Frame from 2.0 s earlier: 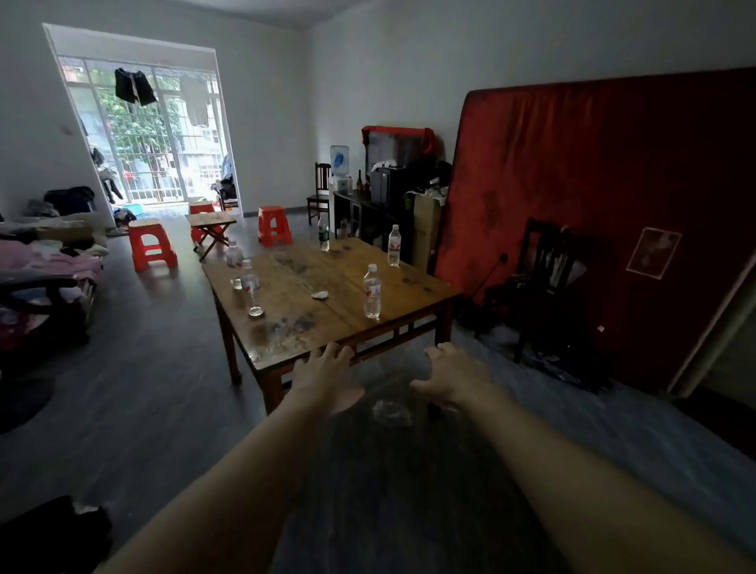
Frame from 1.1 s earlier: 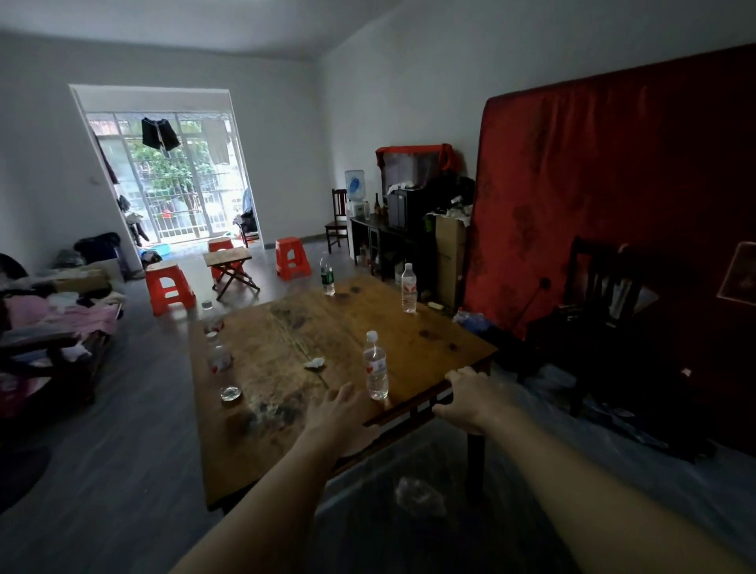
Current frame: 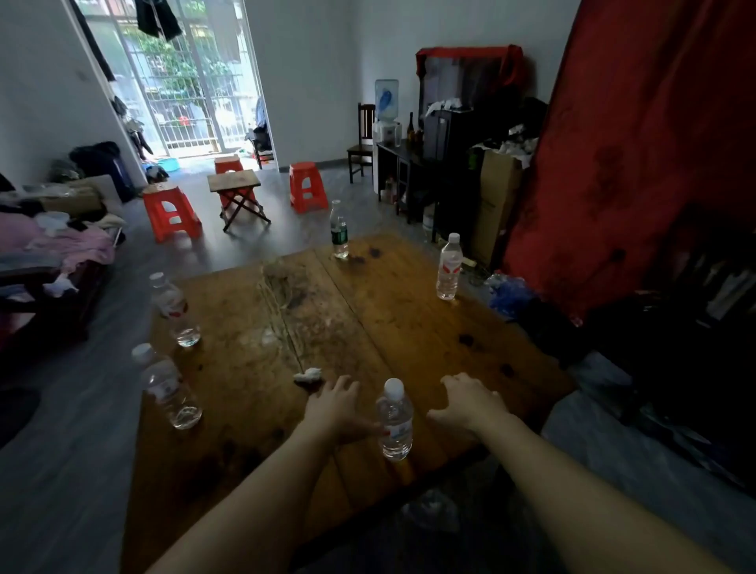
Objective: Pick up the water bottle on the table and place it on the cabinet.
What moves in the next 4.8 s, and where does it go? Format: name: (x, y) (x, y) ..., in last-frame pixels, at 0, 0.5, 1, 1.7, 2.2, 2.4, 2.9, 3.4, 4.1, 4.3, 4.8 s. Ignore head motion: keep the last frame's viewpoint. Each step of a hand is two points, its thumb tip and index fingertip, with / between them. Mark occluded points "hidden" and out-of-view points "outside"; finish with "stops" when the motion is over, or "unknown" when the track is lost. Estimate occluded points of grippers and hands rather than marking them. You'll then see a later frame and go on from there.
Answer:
clear water bottle with white cap and red-white label: (395, 421) (394, 420) (395, 414) (416, 389) (430, 374) (452, 374) (617, 377) outside outside outside outside
left hand: (389, 425)/(358, 377) (407, 433)/(393, 395) (413, 419)/(393, 379) (437, 400)/(417, 338) (451, 384)/(433, 324) (471, 387)/(456, 326) (653, 391)/(633, 333) outside outside outside outside
right hand: (426, 410)/(442, 377) (411, 412)/(421, 379) (419, 430)/(418, 417) (441, 425)/(415, 432) (462, 421)/(435, 425) (479, 426)/(453, 426) (613, 452)/(584, 441) outside outside outside outside

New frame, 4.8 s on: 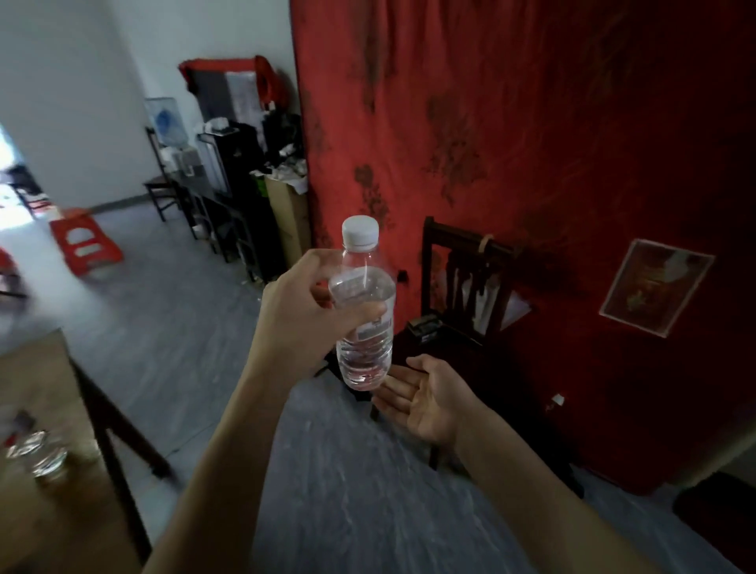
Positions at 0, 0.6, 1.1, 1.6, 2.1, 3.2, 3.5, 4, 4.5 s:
clear water bottle with white cap and red-white label: (363, 305) (303, 243) (229, 213) (213, 184) (207, 159) (151, 142) (144, 138) (131, 130) (96, 122)
left hand: (381, 307)/(359, 264) (316, 238)/(283, 211) (239, 212)/(210, 187) (222, 176)/(198, 169) (216, 157)/(193, 146) (157, 140)/(140, 131) (149, 136)/(134, 128) (137, 128)/(122, 121) (101, 122)/(87, 114)
right hand: (403, 367)/(379, 374) (334, 300)/(318, 310) (270, 260)/(257, 269) (246, 231)/(235, 237) (234, 198)/(225, 201) (175, 172)/(168, 175) (167, 165)/(161, 169) (151, 156)/(146, 160) (118, 146)/(112, 149)

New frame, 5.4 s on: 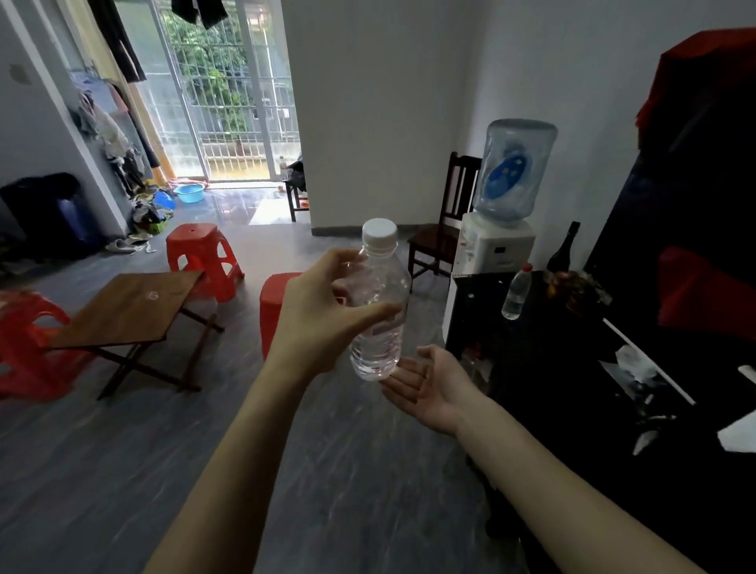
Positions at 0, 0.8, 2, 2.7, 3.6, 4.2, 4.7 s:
clear water bottle with white cap and red-white label: (378, 302) (357, 187) (485, 178) (519, 197) (534, 242) (532, 250) (528, 251)
left hand: (394, 309)/(364, 255) (365, 187)/(356, 163) (486, 183)/(495, 169) (517, 204)/(532, 193) (530, 247)/(543, 244) (528, 255)/(541, 252) (519, 252)/(541, 254)
right hand: (412, 353)/(388, 363) (380, 236)/(366, 240) (489, 220)/(478, 218) (517, 240)/(509, 240) (534, 275)/(524, 279) (533, 276)/(522, 280) (533, 253)/(523, 257)

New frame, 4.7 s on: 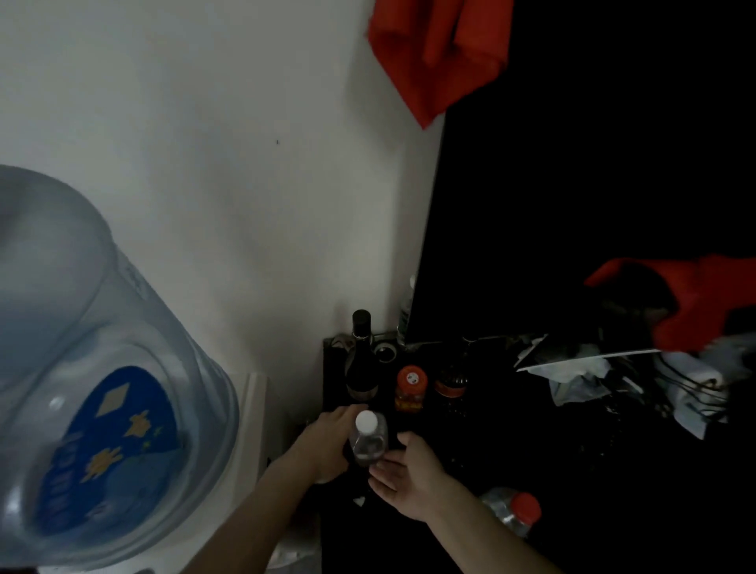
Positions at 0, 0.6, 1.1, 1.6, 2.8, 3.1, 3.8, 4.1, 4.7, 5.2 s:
left hand: (355, 460)/(363, 405) (422, 340)/(408, 270) (686, 521)/(605, 395) outside unknown
right hand: (394, 438)/(374, 458) (454, 330)/(479, 267) outside outside unknown

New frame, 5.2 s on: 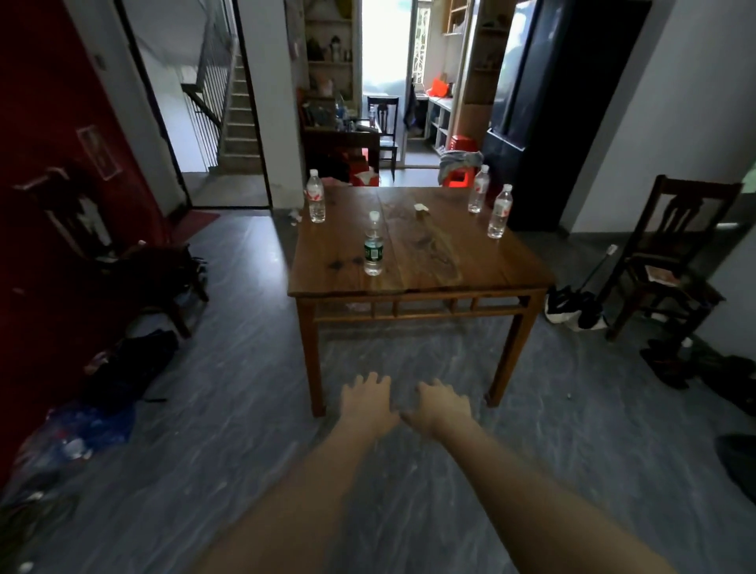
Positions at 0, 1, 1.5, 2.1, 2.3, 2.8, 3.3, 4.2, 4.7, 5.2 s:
clear water bottle with green label: (373, 245) (373, 245) (373, 245) (374, 243) (375, 243) (365, 212) (356, 191) (286, 188) (216, 243) (171, 442)
left hand: (398, 409)/(386, 380) (366, 261)/(359, 257) (364, 247)/(356, 246) (375, 246)/(376, 233) (377, 246)/(378, 237) (369, 213)/(371, 206) (360, 191)/(361, 182) (300, 191)/(283, 181) (231, 238)/(201, 237) (179, 414)/(113, 439)
right hand: (397, 412)/(416, 392) (385, 266)/(395, 265) (383, 256)/(392, 256) (382, 257)/(390, 253) (383, 256)/(390, 255) (376, 244)/(373, 243) (362, 211)/(357, 216) (296, 219)/(291, 226) (236, 283)/(228, 297) (202, 478)/(198, 505)

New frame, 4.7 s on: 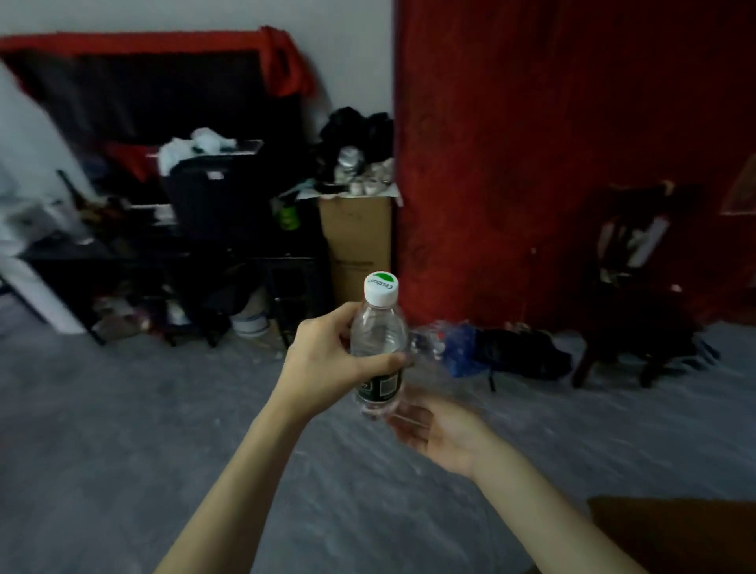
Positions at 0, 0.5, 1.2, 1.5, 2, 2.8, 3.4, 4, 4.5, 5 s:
clear water bottle with green label: (379, 344) outside outside outside outside outside outside outside outside outside
left hand: (403, 359)/(385, 325) (22, 381)/outside outside outside outside outside outside outside outside outside
right hand: (395, 396)/(390, 394) (84, 423)/(91, 428) (10, 441)/(11, 454) outside outside outside outside outside outside (13, 205)/(10, 207)

